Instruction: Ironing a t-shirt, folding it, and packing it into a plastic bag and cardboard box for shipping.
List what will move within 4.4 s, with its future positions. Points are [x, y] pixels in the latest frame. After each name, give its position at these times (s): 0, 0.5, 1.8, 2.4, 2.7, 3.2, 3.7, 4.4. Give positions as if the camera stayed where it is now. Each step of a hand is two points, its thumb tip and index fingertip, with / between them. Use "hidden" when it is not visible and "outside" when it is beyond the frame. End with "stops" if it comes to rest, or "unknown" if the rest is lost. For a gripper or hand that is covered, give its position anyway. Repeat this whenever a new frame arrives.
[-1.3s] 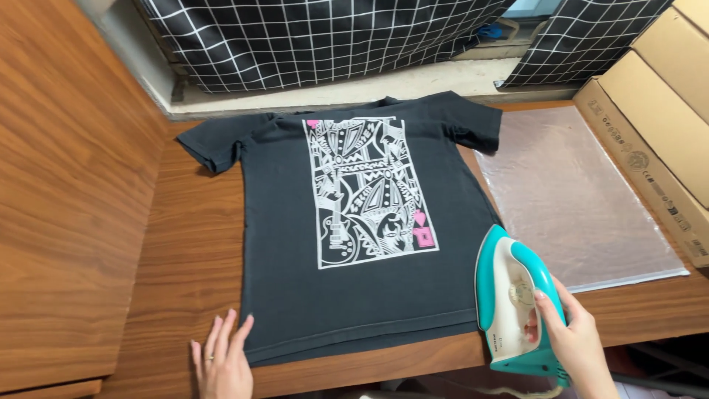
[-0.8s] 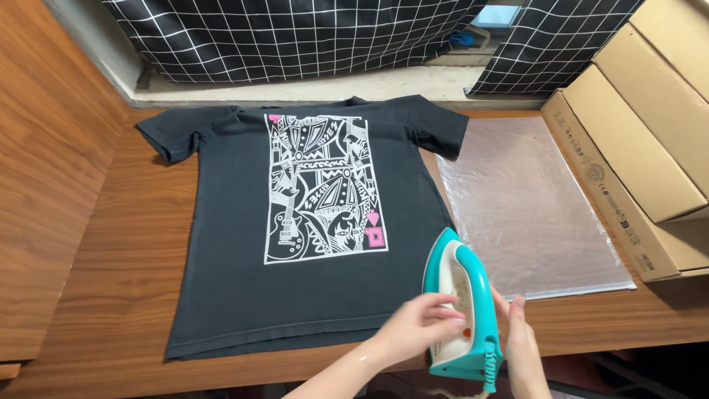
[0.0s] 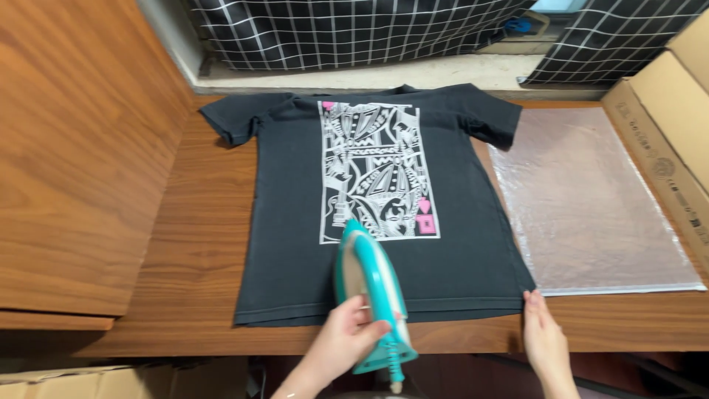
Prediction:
teal and white iron: [371, 294] [235, 309] outside outside outside outside hidden hidden
black printed t-shirt: [374, 199] [374, 199] [374, 199] [405, 147] [389, 151] [310, 174] [291, 157] [288, 175]
left hand: [389, 326]/[389, 304] [234, 336]/[252, 309] [508, 241]/[512, 222] [463, 213]/[460, 185] [442, 221]/[451, 188] [316, 253]/[331, 243] [349, 168]/[343, 164] [387, 207]/[383, 190]
right hand: [532, 297]/[524, 294] [534, 286]/[532, 290] [680, 375]/[699, 356] [673, 350]/[694, 349] [667, 369]/[698, 384] [464, 163]/[461, 154] [397, 172]/[395, 161] [427, 205]/[423, 194]

